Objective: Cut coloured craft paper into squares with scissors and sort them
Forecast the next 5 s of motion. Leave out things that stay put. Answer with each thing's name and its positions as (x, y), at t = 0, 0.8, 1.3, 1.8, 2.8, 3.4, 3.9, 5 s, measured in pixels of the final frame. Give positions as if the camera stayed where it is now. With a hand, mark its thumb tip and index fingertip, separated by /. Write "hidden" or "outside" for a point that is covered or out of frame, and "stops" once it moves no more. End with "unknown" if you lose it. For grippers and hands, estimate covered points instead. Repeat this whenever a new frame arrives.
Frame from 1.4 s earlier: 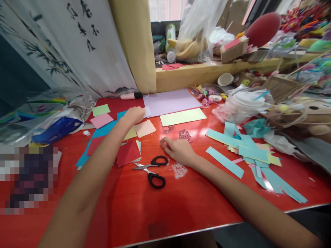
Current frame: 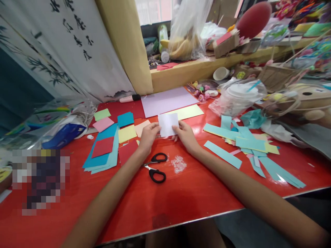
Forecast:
pale lavender paper squares: (168, 125) (161, 131) (164, 129) (166, 128) (170, 127) (168, 131) (142, 111) (122, 120)
left hand: (161, 126)/(163, 127) (153, 122)/(154, 124) (159, 127)/(158, 123) (162, 126)/(161, 131) (156, 133)/(165, 136) (164, 132)/(164, 123) (135, 112)/(138, 107) (115, 118)/(116, 117)
right hand: (173, 125)/(172, 126) (167, 128)/(165, 130) (170, 124)/(169, 130) (172, 123)/(172, 130) (173, 126)/(179, 110) (172, 133)/(173, 112) (170, 130)/(175, 115) (166, 133)/(165, 127)

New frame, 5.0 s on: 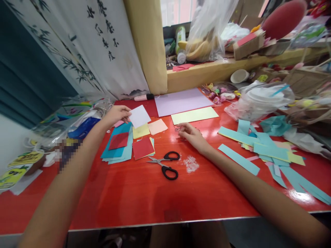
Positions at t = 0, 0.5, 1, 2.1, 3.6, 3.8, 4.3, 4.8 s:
pale lavender paper squares: (139, 116) (196, 129) (280, 148) stops
black-handled scissors: (164, 164) (164, 164) (164, 164) (166, 167) (154, 181) stops
red paper square: (143, 148) (143, 148) hidden (146, 143) (171, 138) (171, 137) (171, 174) (172, 175)
yellow paper square: hidden hidden hidden hidden (177, 133) (177, 136) (167, 141) (166, 137)
light blue paper squares: (153, 143) hidden hidden (149, 152) (178, 145) (180, 139) (178, 138) (180, 137)
left hand: (132, 114)/(133, 113) (262, 130)/(262, 136) (202, 136)/(207, 137) (143, 151)/(143, 148) (171, 148)/(170, 128) (170, 147)/(169, 129) (161, 141)/(162, 140) (166, 160)/(162, 162)
right hand: (181, 132)/(180, 126) (183, 129)/(184, 122) (184, 128)/(183, 121) (168, 157)/(168, 159) (176, 131)/(168, 132) (177, 132)/(169, 131) (175, 136)/(169, 132) (176, 137)/(171, 130)

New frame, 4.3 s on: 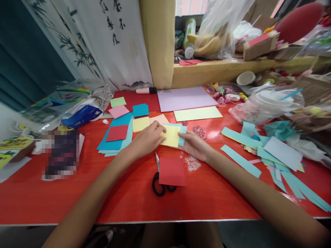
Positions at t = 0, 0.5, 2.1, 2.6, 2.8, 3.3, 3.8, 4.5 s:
red paper square: (172, 172) (173, 172) hidden (115, 135) stops
yellow paper square: (171, 136) (170, 133) (174, 130) (172, 131) (170, 131) (150, 120) (142, 123) (142, 124)
light blue paper squares: (182, 134) (183, 134) (186, 132) (186, 131) (185, 130) (178, 129) (178, 128) (172, 136)
left hand: (164, 137)/(164, 135) (168, 157)/(163, 158) unknown
right hand: (178, 133)/(172, 128) (179, 133)/(174, 126) (184, 130)/(179, 122) (182, 131)/(179, 124) (181, 131)/(178, 125) (185, 128)/(183, 124) (185, 127)/(184, 123) (173, 137)/(169, 131)

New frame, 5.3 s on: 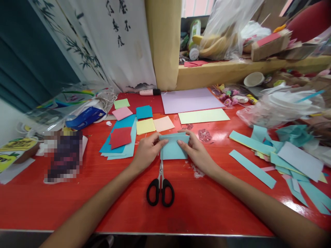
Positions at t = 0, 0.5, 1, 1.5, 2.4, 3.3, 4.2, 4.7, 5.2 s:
red paper square: (121, 138) (121, 138) (121, 138) (121, 138) (121, 138) (123, 138) (169, 144) (171, 144) (177, 144)
light blue paper squares: (174, 146) (174, 141) (174, 142) (174, 141) (174, 142) (179, 142) (176, 132) stops
stack of red paper squares: (121, 138) (121, 138) (121, 138) (121, 138) (121, 138) (121, 138) (169, 145) (170, 144) (176, 145)
left hand: (168, 139)/(162, 145) (162, 134)/(157, 143) (164, 136)/(160, 145) (169, 143)/(171, 138) (166, 145)/(166, 148) (125, 136)/(122, 126) (168, 147)/(164, 127) (168, 148)/(165, 130) (168, 151)/(173, 143)
right hand: (179, 140)/(178, 135) (184, 136)/(182, 141) (185, 137)/(185, 144) (181, 140)/(179, 133) (182, 141)/(180, 144) (188, 139)/(184, 132) (175, 144)/(171, 143) (175, 147)/(174, 139) (177, 146)/(176, 145)

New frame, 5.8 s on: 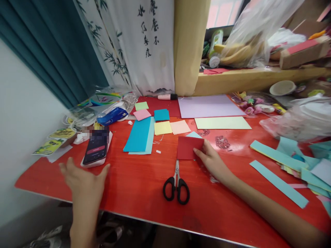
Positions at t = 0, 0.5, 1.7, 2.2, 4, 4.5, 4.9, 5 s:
red paper square: (189, 148) (189, 150) (192, 148) (192, 146) (190, 144) (190, 144) (191, 141) (194, 138)
stack of red paper squares: (189, 148) (189, 150) (192, 148) (192, 146) (190, 143) (190, 144) (190, 141) (194, 138)
smartphone: (97, 147) (97, 147) (80, 145) stops
pink paper squares: (142, 114) (142, 114) (142, 114) (145, 112) (124, 125) stops
left hand: (111, 161)/(72, 153) (106, 157)/(74, 150) (128, 123)/(128, 119) (142, 116)/(142, 114) (143, 110)/(141, 109) (143, 110)/(138, 111) (165, 111)/(165, 109) (179, 118)/(178, 118)
right hand: (195, 148)/(192, 141) (194, 149)/(191, 141) (197, 145)/(200, 137) (198, 143)/(200, 136) (197, 142)/(196, 137) (197, 141)/(196, 136) (199, 141)/(201, 135) (201, 141)/(204, 134)

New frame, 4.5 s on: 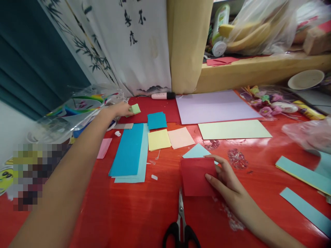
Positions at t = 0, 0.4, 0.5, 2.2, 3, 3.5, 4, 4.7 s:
red paper square: (199, 177) (200, 172) (206, 168) hidden hidden hidden hidden hidden
light blue paper squares: (198, 152) (198, 152) (198, 152) (198, 152) (198, 152) (198, 152) (198, 152) (198, 169)
stack of red paper squares: (199, 177) (200, 172) (206, 168) hidden hidden hidden hidden hidden
light green paper squares: (135, 109) (130, 110) (130, 110) hidden (134, 109) (129, 113) (94, 154) (90, 163)
left hand: (134, 114)/(128, 115) (161, 119)/(160, 115) (179, 132)/(178, 128) unknown
right hand: (208, 169)/(205, 157) (212, 169)/(211, 156) (214, 168)/(216, 155) (211, 169)/(210, 162) (207, 172)/(204, 167) (208, 172)/(207, 164) (209, 176)/(207, 166) (209, 174)/(202, 153)

